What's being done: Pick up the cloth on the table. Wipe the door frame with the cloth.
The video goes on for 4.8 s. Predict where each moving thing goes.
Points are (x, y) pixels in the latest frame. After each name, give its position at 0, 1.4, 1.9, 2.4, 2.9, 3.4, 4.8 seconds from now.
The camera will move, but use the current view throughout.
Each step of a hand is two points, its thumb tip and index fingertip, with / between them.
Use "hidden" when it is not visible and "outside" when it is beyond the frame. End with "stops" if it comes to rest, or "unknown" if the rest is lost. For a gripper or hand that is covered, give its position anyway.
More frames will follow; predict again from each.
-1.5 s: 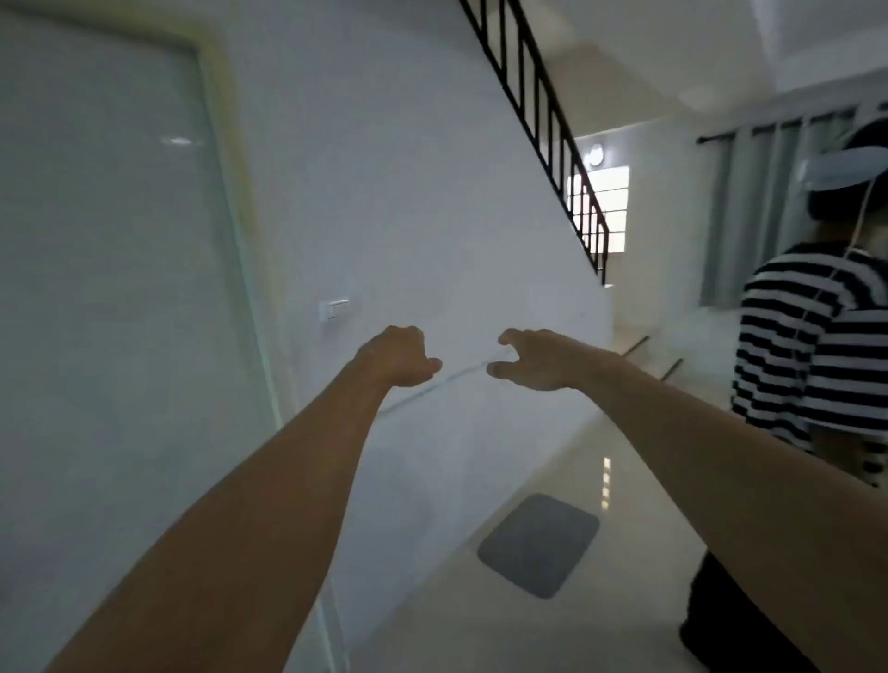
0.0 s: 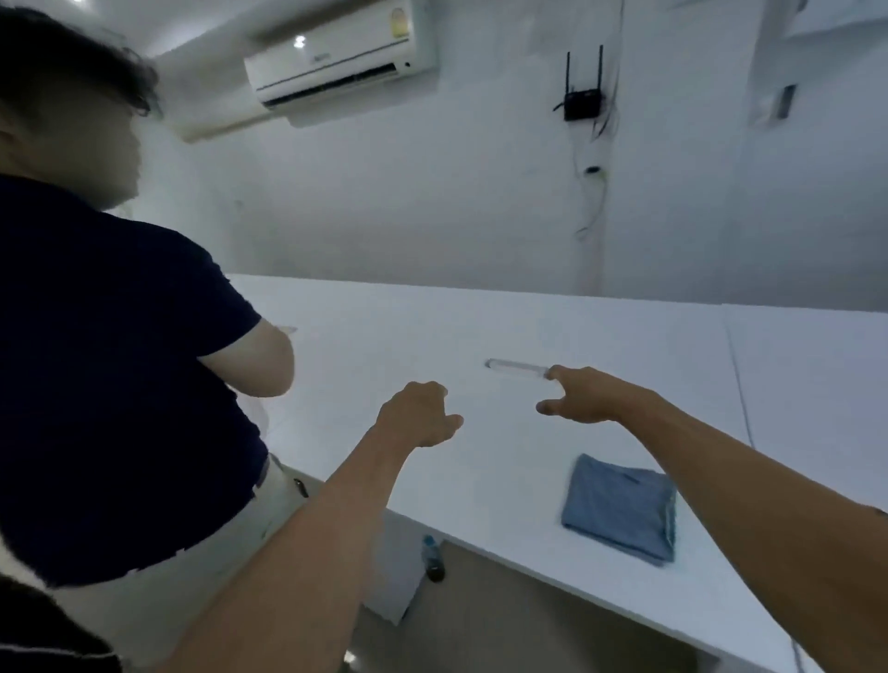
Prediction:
blue cloth: (620, 508) (625, 488) (626, 494) (593, 450) (428, 405) outside hidden
left hand: (459, 415)/(440, 385) (596, 491)/(596, 477) (590, 491)/(594, 487) (552, 450)/(552, 454) (376, 415)/(379, 421) outside unknown
right hand: (539, 405)/(547, 374) (653, 516)/(656, 495) (656, 514)/(655, 509) (626, 464)/(626, 454) (470, 398)/(477, 400) (127, 529)/(142, 528) unknown

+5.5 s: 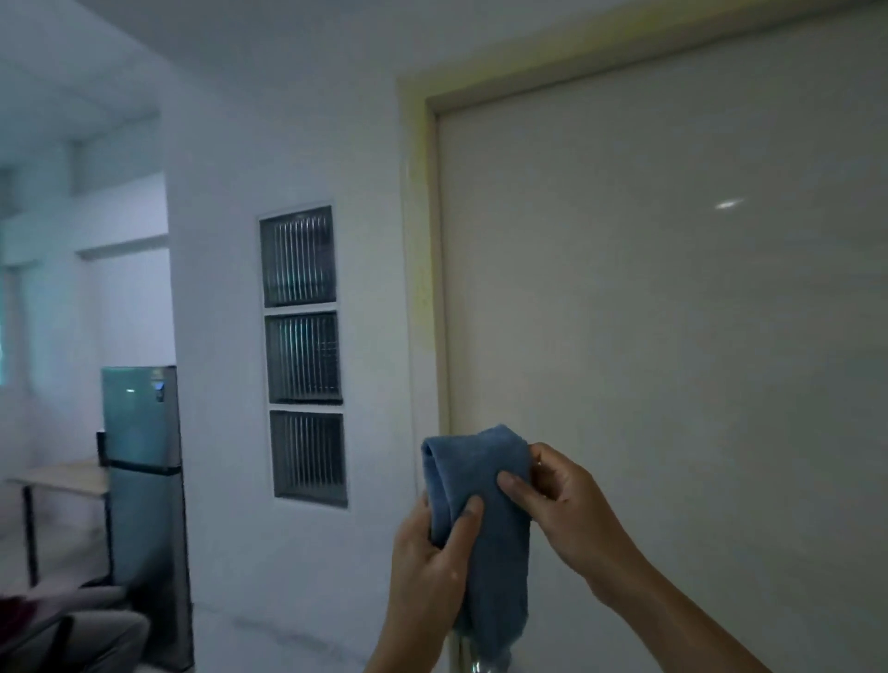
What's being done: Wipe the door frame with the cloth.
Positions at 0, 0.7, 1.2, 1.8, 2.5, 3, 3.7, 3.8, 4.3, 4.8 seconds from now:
blue cloth: (483, 527) (382, 363) (415, 367) (415, 364) (414, 345) (412, 330) (418, 341) (418, 334) (421, 324) (420, 300)
left hand: (480, 497)/(483, 498) (391, 361)/(374, 324) (433, 370)/(418, 336) (441, 360)/(418, 329) (433, 339)/(416, 309) (435, 327)/(412, 295) (445, 337)/(416, 307) (445, 330)/(416, 297) (436, 317)/(416, 285) (432, 293)/(414, 262)
right hand: (501, 472)/(500, 469) (467, 345)/(471, 324) (472, 337)/(475, 308) (469, 333)/(473, 300) (466, 332)/(474, 301) (465, 332)/(474, 300) (466, 334)/(474, 302) (467, 334)/(475, 302) (467, 331)/(475, 301) (463, 315)/(468, 283)

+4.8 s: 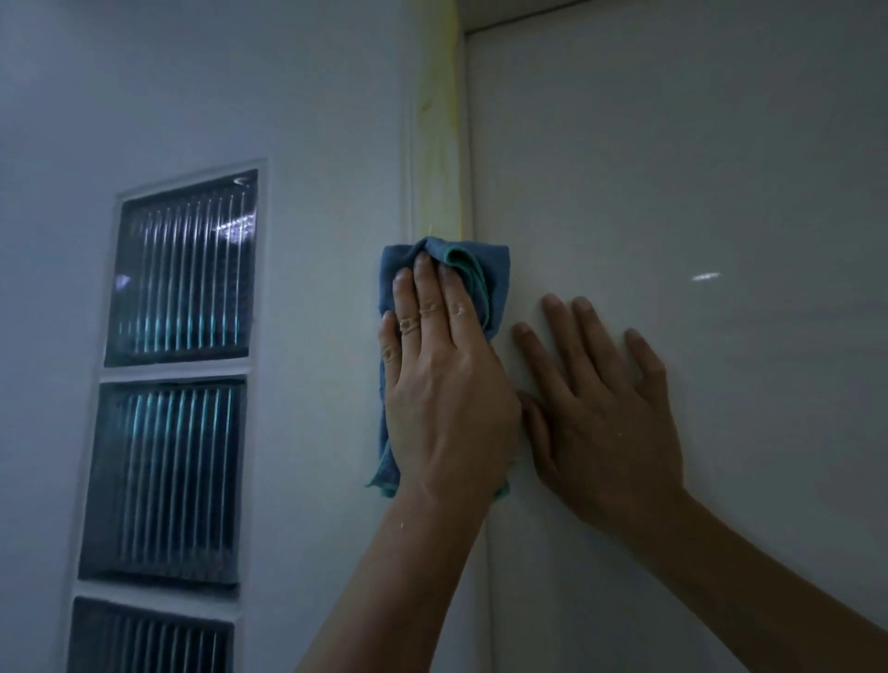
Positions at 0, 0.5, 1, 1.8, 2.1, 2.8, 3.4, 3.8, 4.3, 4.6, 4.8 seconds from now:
blue cloth: (441, 361) (442, 325) (437, 326) (441, 284) (444, 294) (442, 238) (440, 221) (440, 214) (441, 193) (442, 178) (440, 140)
left hand: (470, 346)/(432, 275) (478, 297)/(433, 227) (494, 316)/(436, 229) (476, 268)/(437, 180) (488, 269)/(451, 210) (466, 209)/(434, 107) (471, 189)/(422, 96) (469, 181)/(428, 96) (472, 156)/(429, 73) (468, 144)/(430, 52) (468, 106)/(432, 18)
right hand: (531, 394)/(537, 328) (531, 368)/(531, 306) (528, 330)/(530, 272) (526, 287)/(522, 234) (526, 285)/(525, 233) (525, 254)/(517, 213) (525, 249)/(518, 204) (524, 250)/(515, 208) (528, 222)/(518, 188) (533, 207)/(528, 170) (531, 208)/(528, 167)

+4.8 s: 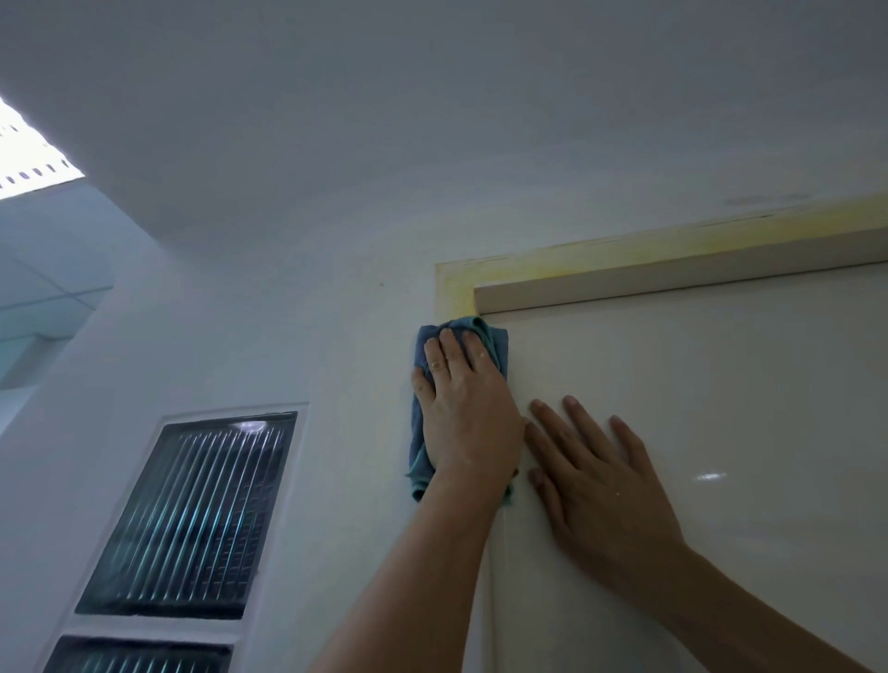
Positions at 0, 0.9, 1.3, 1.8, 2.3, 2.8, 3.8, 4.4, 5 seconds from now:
blue cloth: (459, 405) (461, 406) (460, 386) (461, 351) (460, 356) (462, 354) (471, 317) (462, 319) (459, 307)
left hand: (483, 382)/(458, 322) (482, 379)/(457, 322) (480, 359)/(458, 305) (485, 329)/(461, 277) (485, 338)/(459, 280) (489, 341)/(464, 279) (490, 309)/(495, 256) (506, 315)/(490, 308) (484, 294)/(484, 297)
right hand: (539, 468)/(533, 423) (538, 465)/(530, 421) (536, 436)/(529, 398) (536, 434)/(525, 398) (535, 439)/(528, 401) (531, 417)/(529, 377) (529, 382)/(528, 351) (528, 389)/(528, 353) (531, 390)/(527, 343)

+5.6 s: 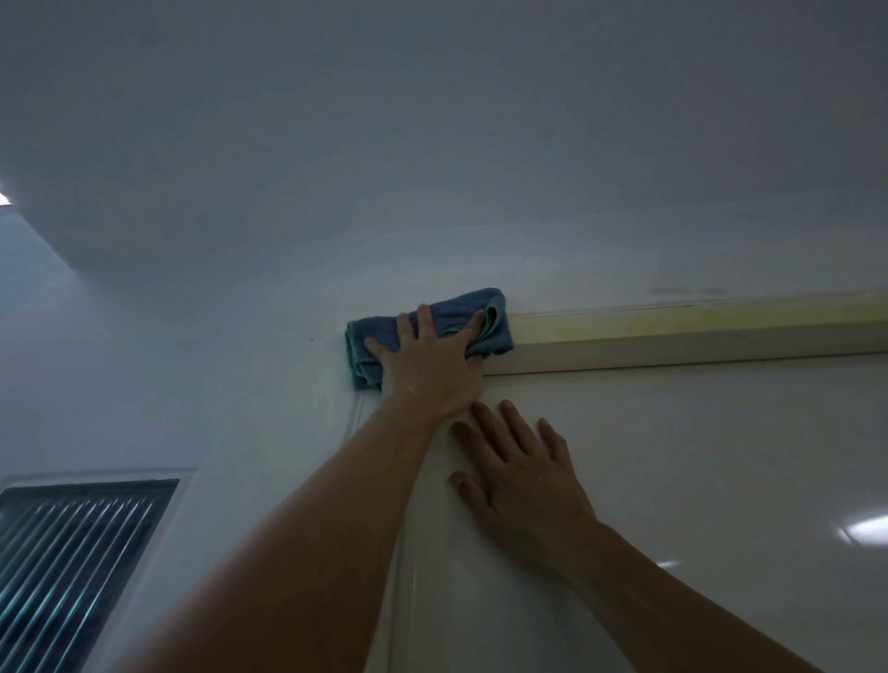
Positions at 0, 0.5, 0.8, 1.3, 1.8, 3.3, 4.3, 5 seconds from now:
blue cloth: (427, 334) (454, 331) (432, 327) (433, 325) (424, 323) (462, 328) (470, 335) (494, 333)
left hand: (478, 351)/(478, 306) (499, 343)/(500, 310) (471, 334)/(475, 301) (474, 329)/(474, 299) (452, 330)/(459, 298) (491, 337)/(495, 302) (505, 343)/(510, 298) (529, 343)/(536, 300)
right hand: (456, 467)/(458, 413) (451, 463)/(454, 410) (455, 464)/(460, 410) (485, 466)/(493, 405) (487, 465)/(495, 404) (608, 484)/(600, 410) stops

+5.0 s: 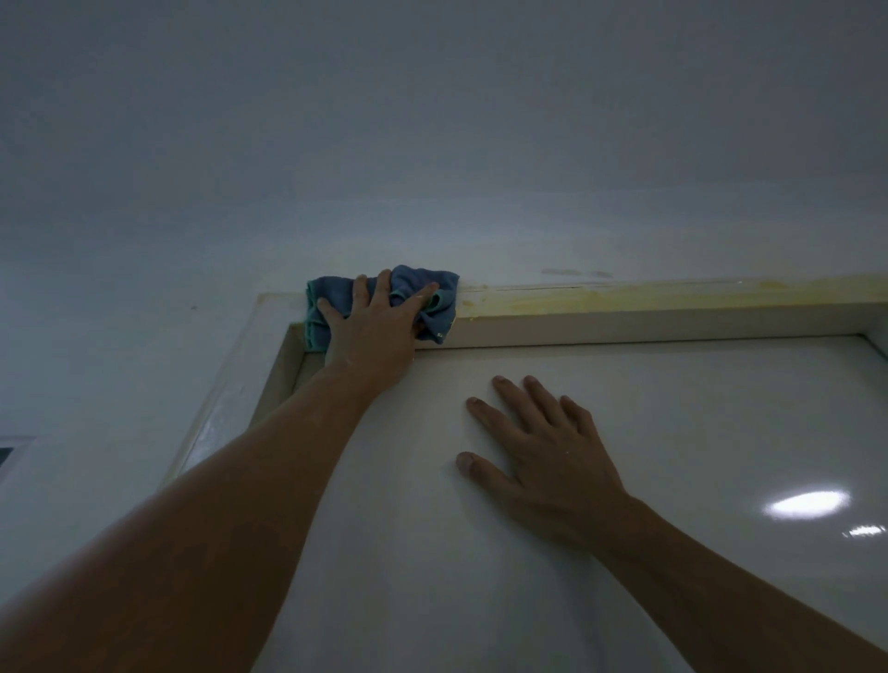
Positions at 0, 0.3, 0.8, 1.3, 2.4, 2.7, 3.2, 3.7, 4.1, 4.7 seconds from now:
blue cloth: (382, 307) (415, 306) (495, 303) (461, 299) (489, 300) (486, 305) (580, 299) (517, 303) (576, 301) (666, 299)
left hand: (417, 318)/(427, 275) (451, 315)/(458, 275) (528, 312)/(538, 270) (491, 311)/(496, 275) (511, 314)/(523, 278) (516, 317)/(521, 280) (608, 309)/(622, 270) (548, 313)/(560, 273) (609, 311)/(617, 273) (702, 309)/(712, 268)
right hand: (465, 453)/(473, 388) (515, 446)/(517, 383) (541, 448)/(538, 384) (569, 447)/(570, 378) (648, 464)/(642, 387) (692, 470)/(677, 392) (689, 470)/(678, 390) (730, 470)/(711, 389) (741, 470)/(720, 389) (754, 467)/(732, 387)

